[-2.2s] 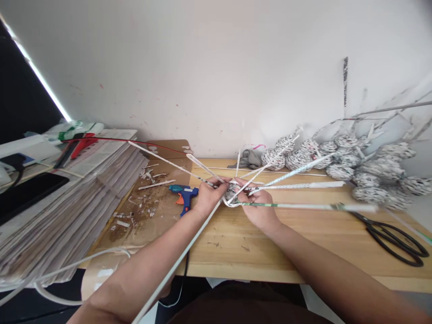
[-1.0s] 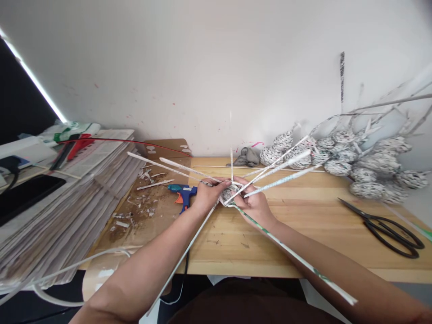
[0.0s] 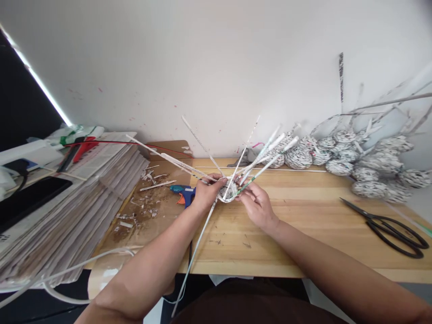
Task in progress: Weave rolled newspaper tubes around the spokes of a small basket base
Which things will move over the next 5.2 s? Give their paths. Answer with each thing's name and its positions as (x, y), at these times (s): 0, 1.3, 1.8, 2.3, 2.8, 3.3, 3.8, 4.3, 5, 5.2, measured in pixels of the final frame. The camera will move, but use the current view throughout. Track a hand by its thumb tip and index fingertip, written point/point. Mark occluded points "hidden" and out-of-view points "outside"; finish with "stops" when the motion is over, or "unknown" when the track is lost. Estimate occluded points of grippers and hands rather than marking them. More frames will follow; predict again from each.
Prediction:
small woven newspaper basket with tube spokes: (229, 191) (232, 196) (233, 193) (232, 194) (234, 193) (241, 190) (242, 201) stops
left hand: (230, 179)/(226, 179) (236, 184)/(233, 184) (231, 179)/(228, 183) (234, 185)/(230, 185) (230, 177)/(230, 182) (228, 178)/(230, 172) (232, 201)/(239, 183) (238, 199)/(241, 189) (240, 194)/(236, 194) (237, 195)/(232, 195)
right hand: (238, 191)/(233, 181) (238, 184)/(238, 186) (239, 182)/(242, 185) (238, 181)/(240, 188) (239, 182)/(241, 185) (243, 177)/(245, 180) (242, 188)/(242, 190) (238, 191)/(236, 191) (240, 187)/(239, 185) (239, 186)/(240, 184)

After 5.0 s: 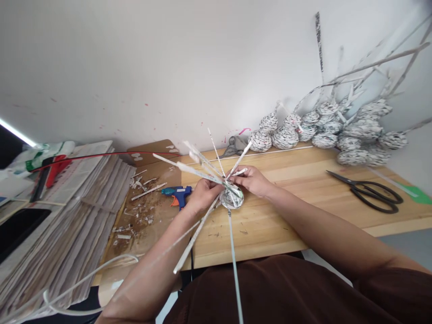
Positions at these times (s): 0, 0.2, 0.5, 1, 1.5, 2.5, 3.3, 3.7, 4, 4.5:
small woven newspaper basket with tube spokes: (232, 195) (232, 196) (226, 188) (225, 187) (221, 187) (220, 189) (227, 192) stops
left hand: (230, 186)/(226, 186) (228, 187)/(223, 188) (222, 181)/(216, 181) (220, 180)/(215, 181) (215, 178)/(213, 178) (216, 180)/(215, 182) (223, 182)/(220, 182) stops
right hand: (228, 180)/(229, 177) (228, 179)/(229, 176) (234, 175)/(234, 173) (223, 195)/(225, 182) (224, 194)/(221, 190) (262, 184)/(225, 191) (227, 184)/(229, 180) (228, 183)/(228, 177) (229, 180)/(229, 177) (230, 173)/(236, 170)

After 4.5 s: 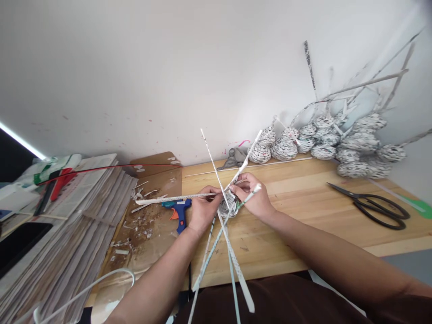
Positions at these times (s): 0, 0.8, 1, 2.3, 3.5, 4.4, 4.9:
right hand: (230, 186)/(235, 183) (229, 189)/(226, 190) (230, 190)/(226, 191) (231, 195)/(224, 196) (224, 200)/(224, 192) (229, 186)/(230, 197) unknown

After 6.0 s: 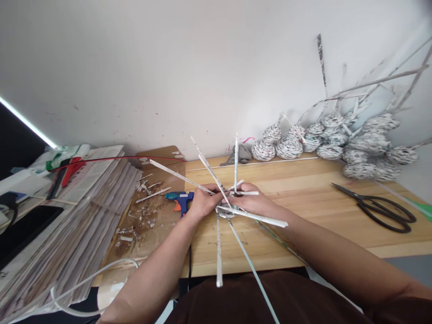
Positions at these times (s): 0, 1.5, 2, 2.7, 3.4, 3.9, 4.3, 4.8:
small woven newspaper basket with tube spokes: (226, 206) (224, 194) (231, 198) (234, 197) (229, 200) (223, 198) (225, 201) (227, 202)
left hand: (228, 194)/(227, 195) (221, 187)/(218, 186) (225, 188)/(222, 189) (224, 196)/(226, 186) (228, 190)/(221, 190) (223, 189)/(217, 188) (226, 192)/(220, 190) (228, 191)/(221, 190)
right hand: (223, 202)/(226, 197) (229, 193)/(225, 187) (228, 187)/(231, 187) (230, 184)/(233, 186) (229, 189)/(231, 187) unknown

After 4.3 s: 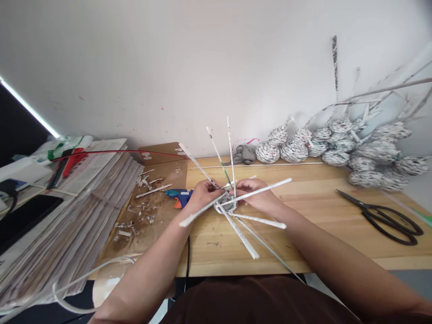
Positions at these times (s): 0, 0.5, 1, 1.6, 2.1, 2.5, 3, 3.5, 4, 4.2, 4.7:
left hand: (228, 193)/(222, 190) (231, 192)/(223, 190) (230, 190)/(225, 190) (228, 189)/(226, 186) (230, 188)/(232, 184) (231, 191)/(231, 185) (229, 188)/(229, 186) (225, 182)/(229, 188) (226, 189)/(225, 190) (227, 191)/(225, 191) (227, 193)/(224, 192)
right hand: (230, 192)/(231, 195) (234, 189)/(233, 189) (236, 184)/(237, 187) (233, 186)/(235, 188) (234, 186)/(238, 189) (235, 189)/(240, 189) (229, 190)/(232, 190) (229, 190)/(233, 192) (230, 192)/(234, 194) (230, 192)/(233, 193) (231, 192)/(230, 197)

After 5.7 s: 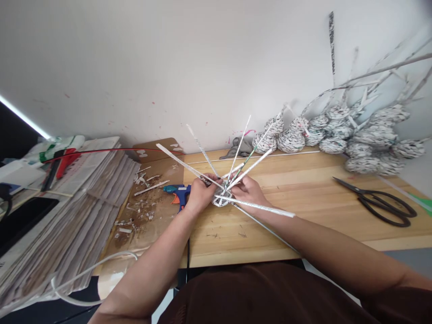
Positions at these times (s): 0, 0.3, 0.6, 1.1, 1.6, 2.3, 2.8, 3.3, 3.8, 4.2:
small woven newspaper basket with tube spokes: (222, 194) (221, 194) (220, 195) (218, 193) (218, 192) (216, 192) (216, 193) (215, 190) (213, 189) (202, 182)
left hand: (224, 182)/(219, 182) (225, 183)/(218, 182) (225, 186)/(220, 182) (225, 187)/(223, 182) (225, 186)/(220, 179) (224, 184)/(222, 184) (223, 185)/(221, 182) (223, 181)/(220, 181) (222, 179)/(220, 180) (209, 171)/(208, 171)
right hand: (226, 187)/(226, 180) (230, 184)/(226, 180) (231, 185)/(225, 182) (231, 184)/(227, 184) (234, 183)/(231, 182) (232, 184)/(224, 182) stops

